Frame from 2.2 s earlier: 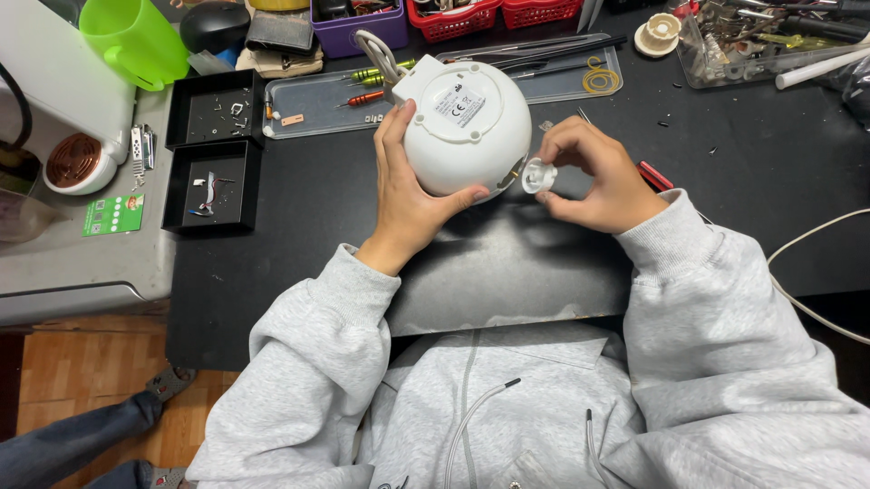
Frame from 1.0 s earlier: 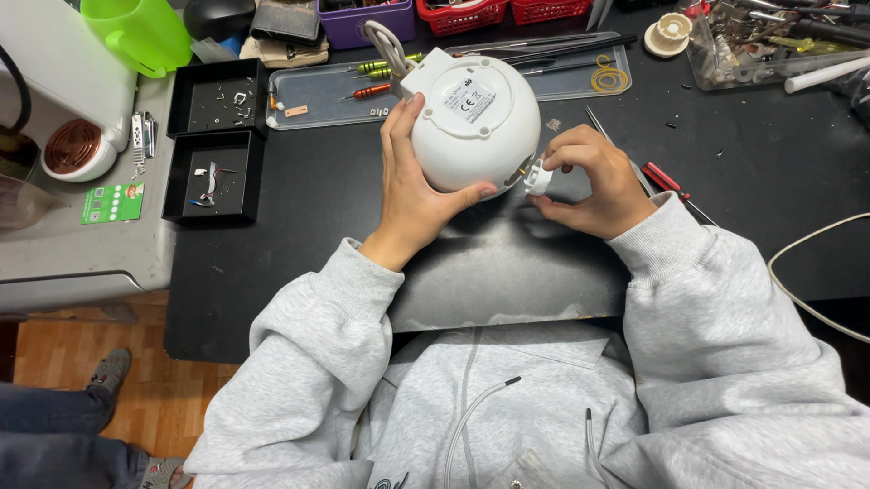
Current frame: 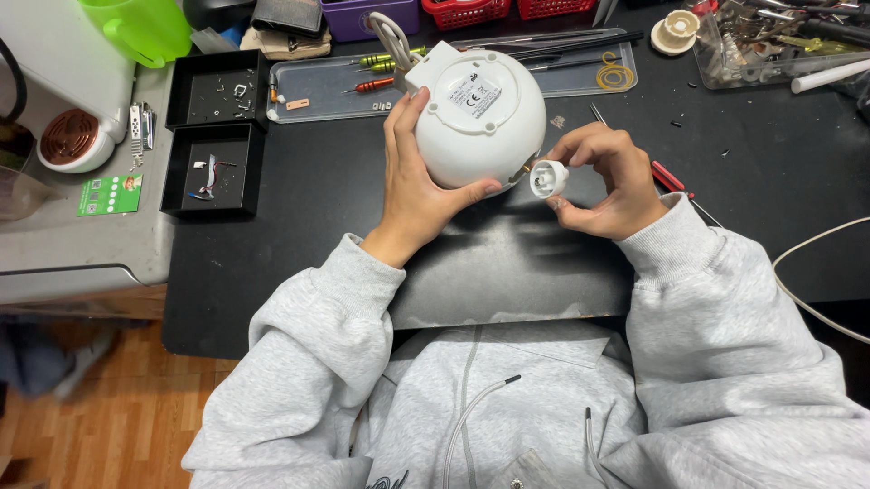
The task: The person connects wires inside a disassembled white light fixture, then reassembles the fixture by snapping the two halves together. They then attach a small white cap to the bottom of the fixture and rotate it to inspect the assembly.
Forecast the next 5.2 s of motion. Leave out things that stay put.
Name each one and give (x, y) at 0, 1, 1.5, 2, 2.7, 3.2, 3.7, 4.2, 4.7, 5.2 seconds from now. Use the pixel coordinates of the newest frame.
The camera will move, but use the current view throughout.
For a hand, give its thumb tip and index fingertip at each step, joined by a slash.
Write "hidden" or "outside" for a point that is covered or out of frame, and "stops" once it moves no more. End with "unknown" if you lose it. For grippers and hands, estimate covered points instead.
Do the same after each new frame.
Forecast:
small white round cap: (548, 178) (536, 177) (533, 176) (528, 177) stops
right hand: (549, 196)/(580, 163) (527, 185)/(551, 169) (528, 183)/(547, 175) (523, 185)/(538, 181) (548, 177)/(528, 187) (526, 171)/(544, 157) (521, 186)/(543, 96) (520, 191)/(519, 104) (528, 188)/(523, 105) (522, 196)/(519, 90)

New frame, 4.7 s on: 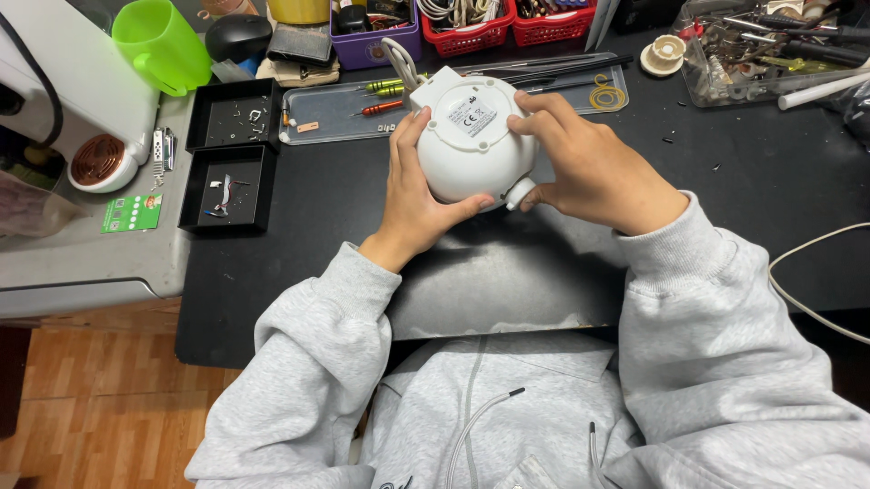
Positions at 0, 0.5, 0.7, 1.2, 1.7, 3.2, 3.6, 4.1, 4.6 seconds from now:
white spherical fixture with bundled cord: (476, 140) (478, 142) (478, 142) (479, 141) (481, 146) (495, 169) stops
small white round cap: (519, 193) (522, 191) (521, 192) (520, 193) (523, 201) (524, 236) (523, 235) (528, 232) (535, 230)
left hand: (489, 201)/(424, 113) (490, 207)/(424, 113) (491, 220)/(421, 113) (489, 212)/(421, 110) (481, 216)/(426, 115) (483, 244)/(436, 121) (481, 243)/(434, 123) (486, 241)/(431, 127) (460, 191)/(447, 141)
right hand: (526, 202)/(518, 125) (519, 209)/(513, 111) (523, 208)/(507, 122) (524, 211)/(513, 120) (541, 171)/(525, 81) (555, 174)/(519, 101) (550, 172)/(517, 101) (552, 169)/(512, 98) (532, 155)/(510, 95)

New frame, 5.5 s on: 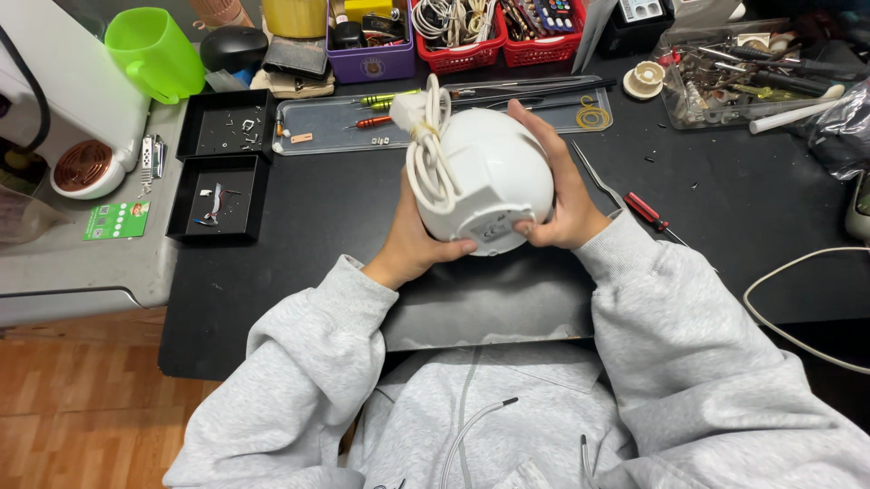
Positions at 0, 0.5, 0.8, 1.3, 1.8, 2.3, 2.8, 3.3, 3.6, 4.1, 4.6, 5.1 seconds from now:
white spherical fixture with bundled cord: (483, 181) (477, 185) (475, 184) (472, 179) (478, 182) (471, 182) (462, 172) (461, 172) (463, 174) (462, 168) stops
small white round cap: hidden hidden hidden hidden hidden hidden (470, 246) (469, 250) (475, 304) stops
left hand: (476, 252)/(419, 141) (474, 260)/(415, 139) (472, 258)/(414, 140) (470, 265)/(395, 135) (484, 260)/(412, 144) (469, 243)/(403, 141) (436, 214)/(393, 135) (433, 225)/(394, 140) (439, 229)/(395, 142) (438, 213)/(401, 140) (431, 205)/(404, 137) (433, 202)/(409, 145)
right hand: (510, 234)/(526, 111) (487, 261)/(516, 118) (489, 254)/(506, 131) (492, 237)/(515, 117) (507, 218)/(504, 129) (502, 205)/(500, 135) (506, 207)/(498, 115) (510, 211)/(505, 115) (516, 212)/(504, 115) (512, 196)/(503, 117) (513, 188)/(501, 115) (513, 183)/(501, 120)

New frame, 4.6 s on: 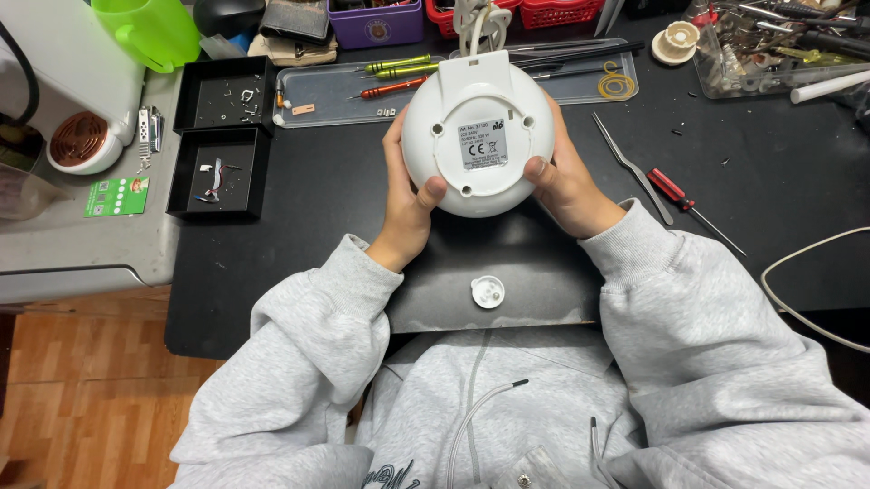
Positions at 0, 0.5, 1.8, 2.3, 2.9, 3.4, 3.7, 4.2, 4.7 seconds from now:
white spherical fixture with bundled cord: (477, 139) (477, 139) (490, 152) (495, 163) stops
left hand: (439, 183)/(411, 108) (441, 179)/(417, 116) (499, 234)/(430, 115) (481, 221)/(424, 115) (477, 217)/(418, 109) (487, 245)/(446, 126) (488, 235)/(445, 132) (479, 232)/(450, 136) (480, 231)/(452, 139)
right hand: (530, 165)/(517, 83) (530, 159)/(517, 88) (549, 119)/(521, 152) (519, 241)/(544, 94) (504, 251)/(519, 142) (513, 248)/(528, 144) (514, 251)/(527, 147) (502, 244)/(536, 146) (499, 225)/(530, 155)

